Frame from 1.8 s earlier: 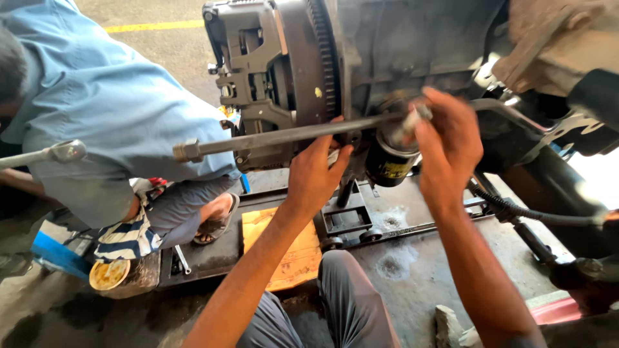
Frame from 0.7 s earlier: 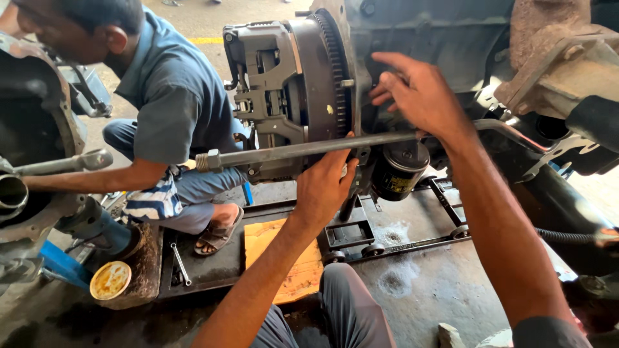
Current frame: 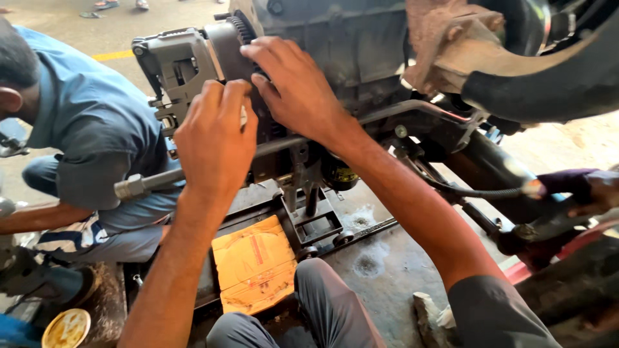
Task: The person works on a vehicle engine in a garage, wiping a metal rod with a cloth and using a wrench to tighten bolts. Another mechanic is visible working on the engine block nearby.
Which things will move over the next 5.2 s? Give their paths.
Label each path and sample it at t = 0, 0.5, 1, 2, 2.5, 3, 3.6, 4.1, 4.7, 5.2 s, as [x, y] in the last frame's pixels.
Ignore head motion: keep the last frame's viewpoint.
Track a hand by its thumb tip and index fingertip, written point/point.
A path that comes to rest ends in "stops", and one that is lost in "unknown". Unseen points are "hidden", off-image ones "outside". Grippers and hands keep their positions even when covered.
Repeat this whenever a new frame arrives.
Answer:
dirty grey-white cloth rag: [243, 117] [257, 120] [259, 121] [242, 95] [231, 78] hidden hidden hidden hidden outside
left hand: [253, 103]/[250, 89] [258, 116]/[256, 96] [263, 121]/[255, 110] [258, 109]/[251, 111] [235, 70]/[225, 72] unknown
right hand: [259, 77]/[249, 51] [260, 89]/[249, 60] [264, 102]/[249, 61] [259, 98]/[240, 46] [239, 57]/[229, 24] outside unknown

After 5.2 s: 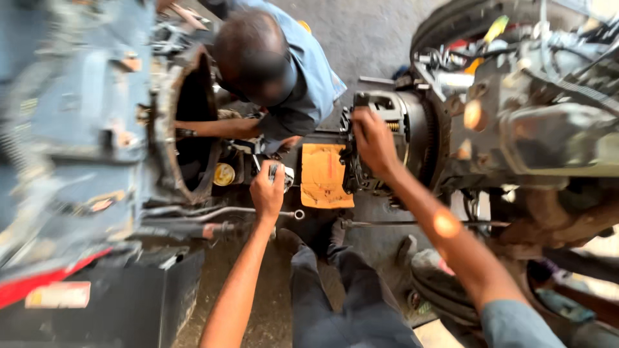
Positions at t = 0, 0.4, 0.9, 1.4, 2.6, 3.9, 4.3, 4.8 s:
dirty grey-white cloth rag: [280, 175] [311, 155] hidden hidden hidden hidden hidden hidden
left hand: [282, 167]/[280, 164] [306, 145]/[309, 137] [295, 147]/[294, 147] [303, 159]/[300, 159] [297, 159]/[295, 158] [306, 158]/[292, 159] stops
right hand: [355, 126]/[353, 120] [347, 107]/[351, 102] [339, 115]/[342, 111] [336, 115]/[338, 113] [336, 115]/[340, 114] [338, 112]/[341, 109] stops

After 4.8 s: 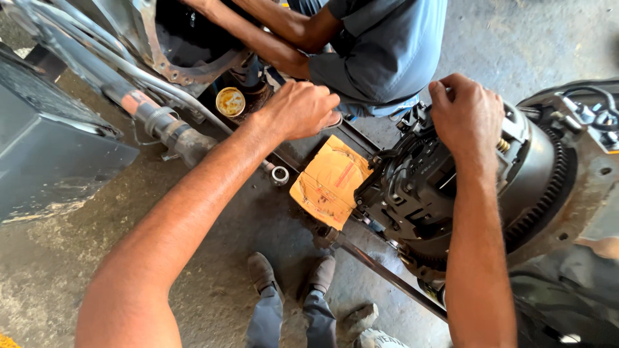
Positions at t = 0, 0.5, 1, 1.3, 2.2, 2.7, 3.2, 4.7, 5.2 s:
dirty grey-white cloth rag: hidden hidden [292, 106] [292, 106] [313, 61] [307, 67] [306, 63] [316, 18] [321, 24]
left hand: [338, 117]/[323, 110] [298, 98]/[296, 99] [294, 103]/[293, 102] [287, 102]/[286, 99] [308, 73]/[307, 68] [310, 60]/[315, 58] [311, 51]/[313, 48] [313, 9]/[320, 20] [301, 4]/[314, 27]
right hand: [435, 84]/[440, 88] [432, 87]/[439, 91] [400, 85]/[405, 79] [302, 101]/[301, 92] [321, 64]/[324, 49] [319, 51]/[320, 37] [316, 53]/[312, 17] [327, 33]/outside [332, 24]/[332, 14]

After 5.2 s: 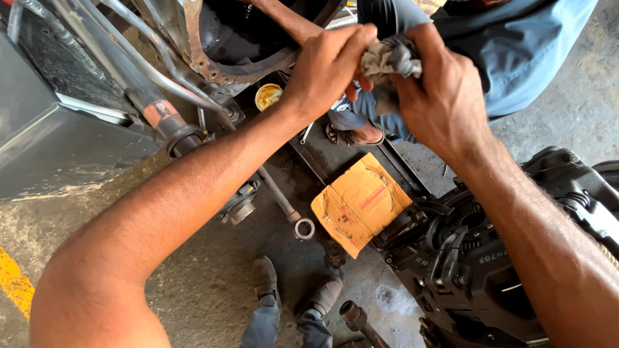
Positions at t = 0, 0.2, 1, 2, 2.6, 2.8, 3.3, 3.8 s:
dirty grey-white cloth rag: [390, 61] [386, 83] [379, 80] [373, 95] [361, 96] [361, 96] [358, 94] [360, 88]
left hand: [369, 36]/[379, 59] [364, 57]/[380, 52] [374, 102]/[377, 96] [373, 116]/[364, 111] [375, 129]/[360, 113] [375, 129]/[360, 113] [373, 121]/[364, 104] [363, 106]/[361, 103]
right hand: [404, 64]/[407, 50] [388, 76]/[407, 88] [383, 84]/[374, 56] [373, 110]/[367, 63] [374, 100]/[367, 67] stops

